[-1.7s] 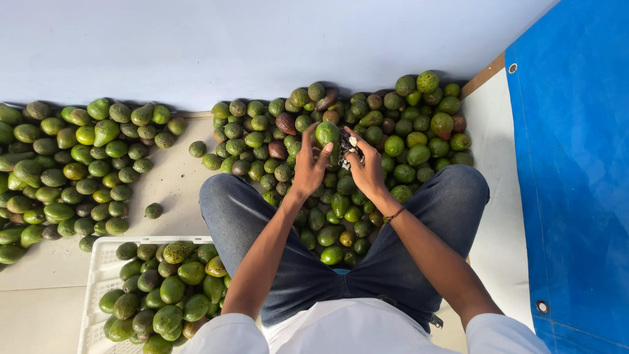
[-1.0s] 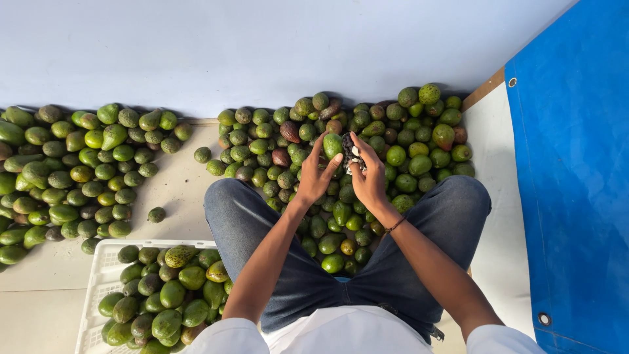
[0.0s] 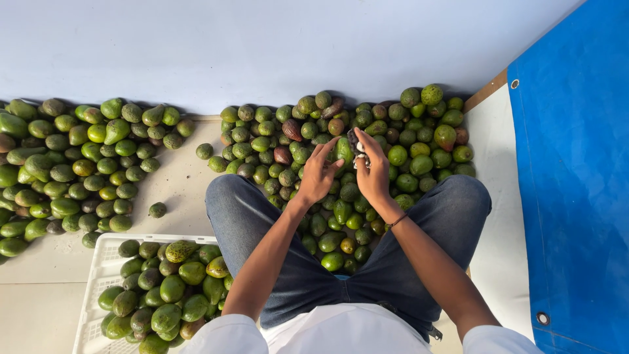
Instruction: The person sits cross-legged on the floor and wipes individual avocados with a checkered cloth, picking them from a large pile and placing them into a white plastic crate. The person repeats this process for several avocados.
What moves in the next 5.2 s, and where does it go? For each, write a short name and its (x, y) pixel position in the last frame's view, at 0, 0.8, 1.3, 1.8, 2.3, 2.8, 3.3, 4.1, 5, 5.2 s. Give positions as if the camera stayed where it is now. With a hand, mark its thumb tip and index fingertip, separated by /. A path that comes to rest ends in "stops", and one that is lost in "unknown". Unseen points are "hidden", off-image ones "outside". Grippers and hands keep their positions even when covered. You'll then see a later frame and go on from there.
elongated green avocado: (344, 151) (340, 151) (344, 154) (337, 151) (336, 151) (337, 154) (331, 149) (334, 154) (326, 148) (336, 154)
black and white checkered cloth: (359, 148) (355, 147) (357, 148) (353, 150) (354, 153) (358, 163) (350, 165) (354, 160) (345, 161) (353, 154)
left hand: (344, 157)/(340, 137) (345, 155)/(339, 138) (349, 160)/(342, 143) (340, 155)/(331, 139) (339, 156)/(332, 136) (340, 161)/(329, 141) (334, 153)/(322, 137) (345, 158)/(337, 156) (332, 144)/(327, 141) (345, 153)/(340, 148)
right hand: (361, 155)/(354, 127) (358, 158)/(349, 130) (362, 157)/(350, 129) (358, 160)/(344, 134) (358, 160)/(347, 132) (358, 166)/(350, 140) (355, 167)/(346, 142) (354, 166)/(343, 142) (349, 169)/(337, 145) (354, 164)/(345, 138)

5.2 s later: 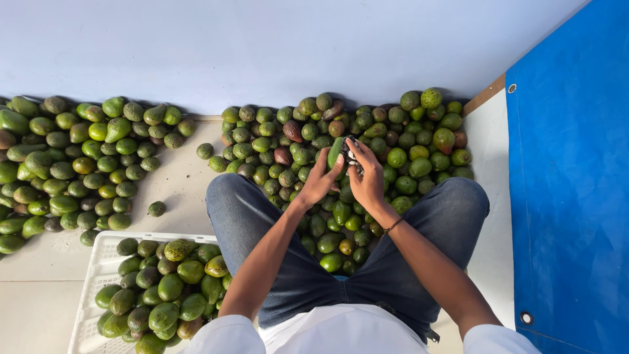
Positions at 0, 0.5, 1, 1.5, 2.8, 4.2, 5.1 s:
elongated green avocado: (336, 154) (331, 153) (331, 155) (327, 150) (327, 151) (327, 159) (331, 168)
black and white checkered cloth: (353, 154) (348, 158) (344, 160) (340, 165) (336, 167) (338, 159) (345, 155)
left hand: (345, 153)/(340, 149) (334, 150)/(334, 152) (328, 142)/(328, 145) (325, 141)/(318, 145) (320, 139)/(340, 153) (320, 142)/(339, 151) (333, 142)/(345, 154)
right hand: (354, 164)/(345, 139) (349, 170)/(338, 148) (351, 172)/(332, 152) (345, 176)/(325, 161) (342, 181)/(319, 173) (345, 174)/(322, 166) (354, 172)/(332, 163)

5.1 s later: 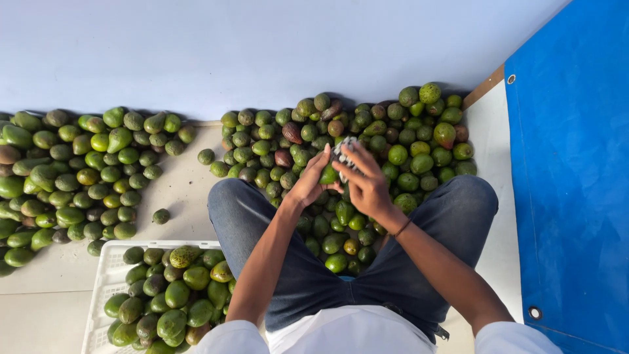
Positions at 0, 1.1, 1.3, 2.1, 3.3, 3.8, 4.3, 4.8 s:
elongated green avocado: (331, 169) (332, 156) (340, 156) (337, 160) (348, 167) (332, 152) stops
black and white checkered cloth: (345, 155) (351, 167) (357, 165) (357, 160) (361, 154) (350, 162) (346, 164) (346, 168)
left hand: (332, 143)/(345, 155) (335, 151)/(333, 144) (347, 156)/(340, 145) (337, 154)/(332, 147) (346, 160)/(344, 155) (338, 153)/(331, 144) (317, 148)/(324, 141) (324, 149)/(323, 142)
right hand: (354, 172)/(332, 164) (351, 167)/(347, 146) (356, 168)/(350, 147) (360, 167)/(352, 144) (365, 163)/(354, 135) (354, 171)/(338, 149) (350, 171)/(338, 148) (350, 176)/(337, 154)

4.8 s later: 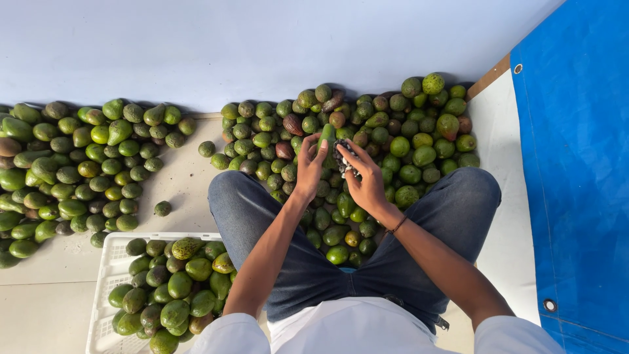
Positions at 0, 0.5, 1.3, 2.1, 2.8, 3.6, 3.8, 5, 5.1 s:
elongated green avocado: (327, 146) (334, 150) (344, 148) (343, 151) (163, 211) (151, 340) (152, 340) hidden hidden
black and white checkered cloth: (346, 158) (344, 171) (355, 166) (359, 164) (365, 163) (373, 164) (375, 164) (439, 138) (446, 137)
left hand: (323, 140)/(323, 133) (329, 143)/(329, 135) (343, 153)/(337, 136) (346, 157)/(341, 142) (141, 216)/(155, 206) (162, 328)/(141, 342) (162, 328)/(142, 340) (311, 142)/(304, 131) (308, 142)/(303, 129)
right hand: (350, 167)/(336, 144) (349, 168)/(343, 151) (358, 164)/(352, 142) (358, 161)/(354, 137) (370, 162)/(372, 141) (376, 161)/(370, 145) (378, 159)/(372, 144) (447, 141)/(453, 120) (455, 140)/(461, 120)

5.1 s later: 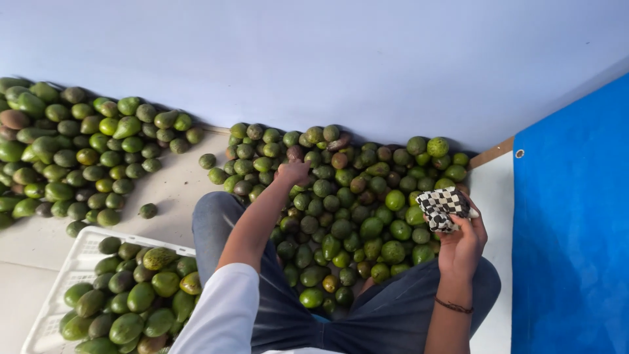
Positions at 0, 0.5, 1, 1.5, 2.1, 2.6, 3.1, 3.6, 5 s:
black and white checkered cloth: (444, 208) (451, 211) (412, 196) (351, 190) (353, 189) (347, 185) (348, 185) (355, 185) (349, 186)
round dark green avocado: hidden hidden (316, 155) (330, 190) (335, 188) (332, 184) (334, 182) (338, 185) (333, 181)
left hand: (310, 178)/(309, 164) (310, 189)/(311, 174) (320, 147)/(315, 148) (332, 188)/(327, 180) (334, 189)/(332, 172) (333, 187)/(334, 168) (332, 188)/(330, 165) (335, 190)/(336, 169) (326, 176)/(332, 172)
right hand: (452, 214)/(461, 195) (460, 218)/(470, 198) (418, 200)/(427, 179) (349, 199)/(355, 171) (357, 195)/(355, 170) (354, 195)/(346, 174) (354, 196)/(349, 174) (359, 195)/(357, 171) (353, 199)/(341, 180)

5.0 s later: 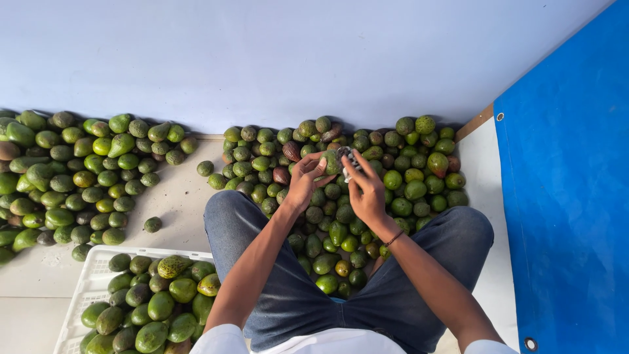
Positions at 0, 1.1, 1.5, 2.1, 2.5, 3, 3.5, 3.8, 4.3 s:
right hand: (353, 175)/(340, 157) (352, 177)/(332, 166) (352, 175)/(335, 163) (357, 172)/(346, 155) (358, 173)/(346, 156) (359, 175)/(354, 154) (351, 177)/(336, 160) stops

